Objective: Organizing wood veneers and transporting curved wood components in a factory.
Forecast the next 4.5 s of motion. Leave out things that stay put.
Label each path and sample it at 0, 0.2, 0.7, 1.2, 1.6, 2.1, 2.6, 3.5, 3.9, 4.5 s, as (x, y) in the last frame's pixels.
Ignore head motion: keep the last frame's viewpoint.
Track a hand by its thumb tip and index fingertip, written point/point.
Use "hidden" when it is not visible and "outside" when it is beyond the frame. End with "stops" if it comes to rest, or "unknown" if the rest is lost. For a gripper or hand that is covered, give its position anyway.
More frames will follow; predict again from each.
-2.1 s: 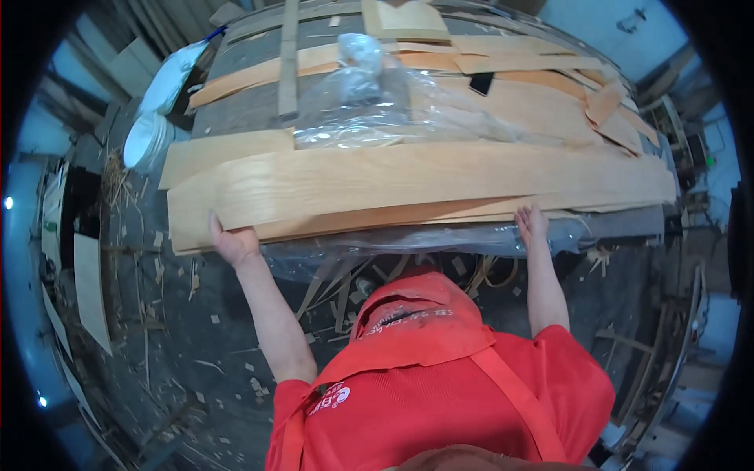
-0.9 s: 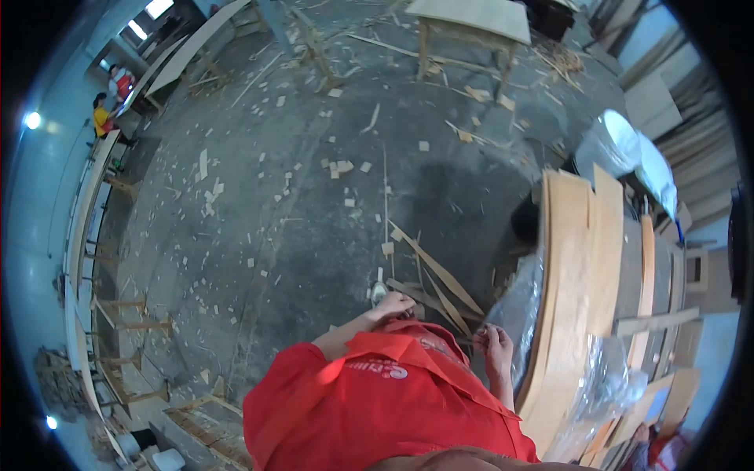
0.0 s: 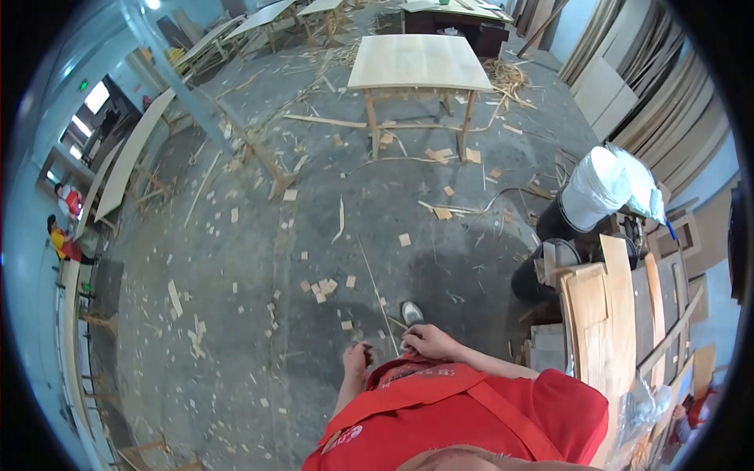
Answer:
left hand: (363, 347)/(369, 345) (331, 307)/(336, 306) (299, 247)/(303, 247) (280, 133)/(285, 136) (260, 92)/(275, 84) (263, 46)/(280, 41) (318, 19)/(321, 21) (339, 7)/(339, 12) (349, 1)/(348, 5) outside
right hand: (408, 336)/(408, 338) (404, 267)/(403, 273) (336, 196)/(338, 201) (321, 124)/(322, 130) (311, 77)/(310, 84) (312, 35)/(301, 39) (329, 25)/(320, 27) (339, 4)/(331, 8) (351, 6)/(347, 7) outside

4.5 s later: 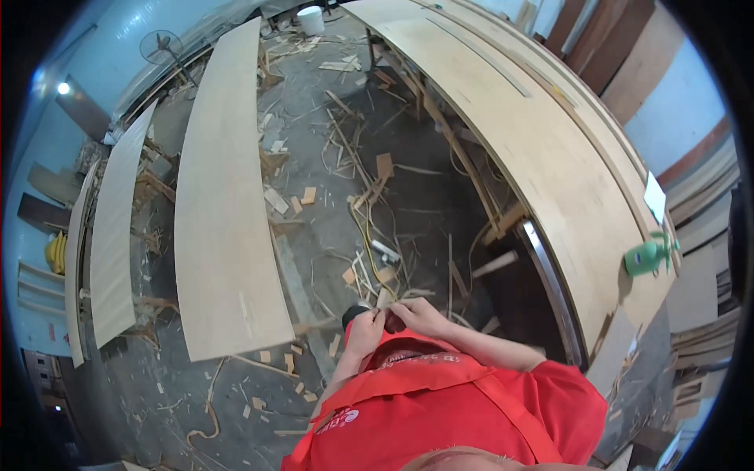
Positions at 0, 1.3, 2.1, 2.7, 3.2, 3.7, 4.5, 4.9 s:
left hand: (382, 310)/(381, 315) (291, 70)/(294, 73) (294, 26)/(296, 29) (295, 13)/(296, 12) (292, 6)/(292, 5) outside outside (256, 0)/(257, 2)
right hand: (395, 306)/(391, 319) (295, 57)/(297, 62) (295, 21)/(294, 24) (297, 6)/(296, 8) outside/(293, 2) outside outside outside

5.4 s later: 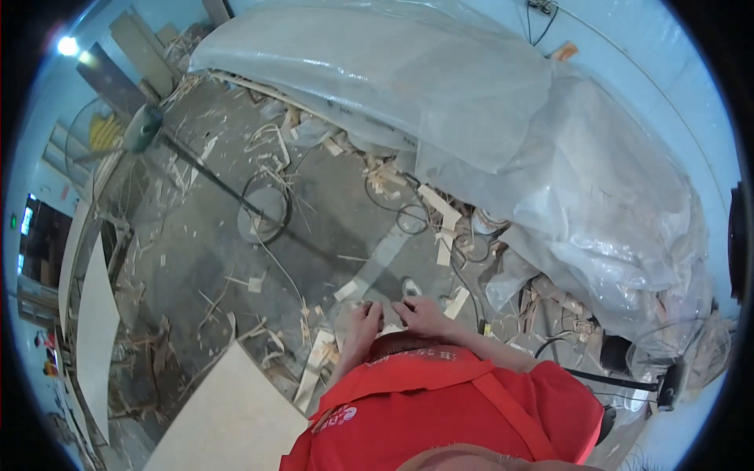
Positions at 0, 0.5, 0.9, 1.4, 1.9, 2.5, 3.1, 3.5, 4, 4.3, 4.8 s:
large grey-green pedestal fan: (143, 128) (143, 128) (143, 128) (143, 128) (146, 131) (146, 130) (129, 172) (131, 179) (123, 172) stops
left hand: (378, 301)/(383, 317) (316, 211)/(325, 223) (239, 160)/(245, 168) (184, 153)/(179, 159) (182, 150)/(183, 154) (182, 152)/(186, 155) (164, 191)/(166, 194) (167, 193)/(163, 199) (156, 189)/(159, 196) stops
right hand: (398, 306)/(406, 316) (361, 190)/(370, 202) (286, 146)/(294, 155) (256, 115)/(264, 119) (257, 103)/(266, 106) (245, 114)/(253, 116) (239, 121)/(247, 122) stops

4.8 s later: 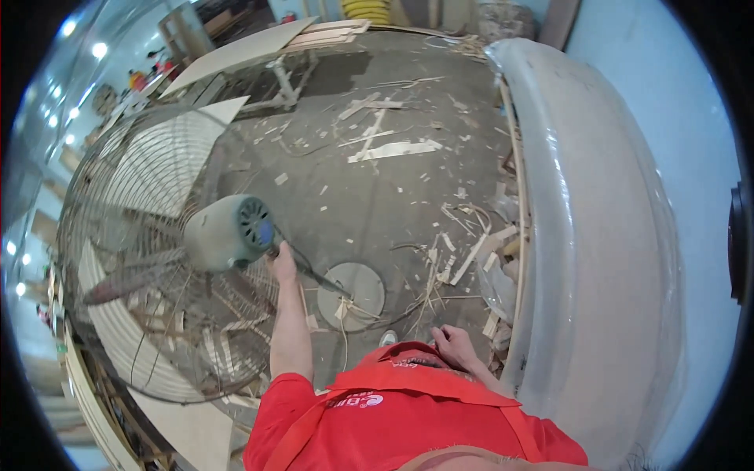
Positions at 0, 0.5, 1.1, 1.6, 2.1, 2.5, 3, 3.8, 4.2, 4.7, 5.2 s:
left hand: (284, 243)/(281, 242) (366, 354)/(359, 355) (375, 341)/(370, 348) (379, 329)/(371, 334) (378, 280)/(373, 287) (385, 218)/(384, 225) (408, 183)/(402, 191) (428, 107)/(429, 113) (440, 72)/(442, 76) (470, 30)/(471, 32) (467, 22)/(467, 24)
right hand: (435, 331)/(439, 339) (436, 325)/(440, 334) (455, 324)/(458, 329) (531, 241)/(529, 234) (467, 69)/(466, 64) (469, 45)/(462, 42) (491, 94)/(487, 95) (477, 48)/(475, 51) (468, 40)/(468, 42) (472, 25)/(470, 25) (470, 21)/(469, 22)

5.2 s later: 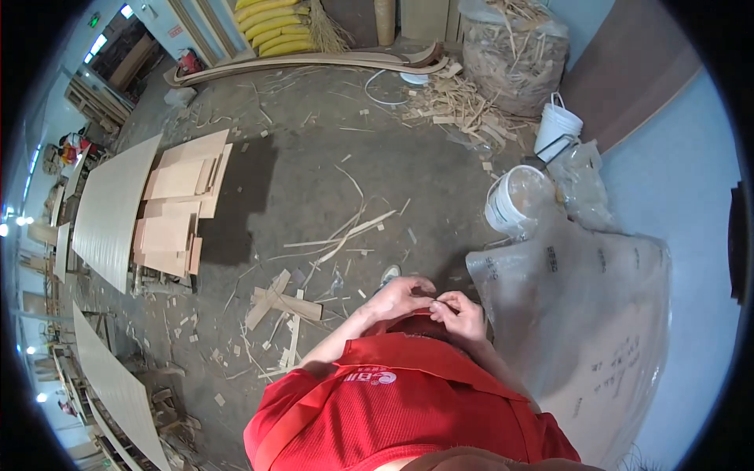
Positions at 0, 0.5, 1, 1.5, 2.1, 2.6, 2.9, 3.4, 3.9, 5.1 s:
left hand: (431, 304)/(431, 294) (400, 227)/(400, 217) (381, 164)/(377, 163) (341, 162)/(337, 168) (275, 319)/(275, 317) (282, 404)/(282, 401) (262, 447)/(262, 443) outside outside outside
right hand: (439, 304)/(438, 301) (406, 229)/(408, 231) (386, 166)/(386, 171) (342, 157)/(343, 162) (267, 316)/(272, 320) (268, 406)/(272, 403) (255, 451)/(261, 449) outside outside outside

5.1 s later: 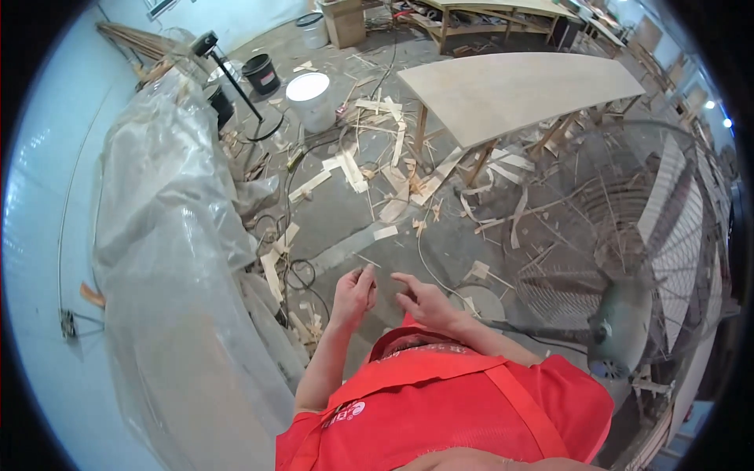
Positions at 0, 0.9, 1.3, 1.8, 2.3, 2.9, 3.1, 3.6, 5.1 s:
blue tape measure: hidden hidden hidden outside outside outside outside outside (510, 31)
left hand: (371, 272)/(373, 284) (300, 164)/(294, 174) (309, 75)/(306, 80) (348, 64)/(345, 70) (393, 44)/(388, 48) (461, 18)/(457, 21) (470, 13)/(466, 16) outside outside
right hand: (401, 298)/(395, 280) (331, 90)/(340, 96) (347, 49)/(352, 55) (402, 22)/(404, 27) (427, 11)/(429, 15) (474, 13)/(474, 16) (491, 10)/(493, 14) (501, 10)/(504, 13) (518, 7)/(515, 8)

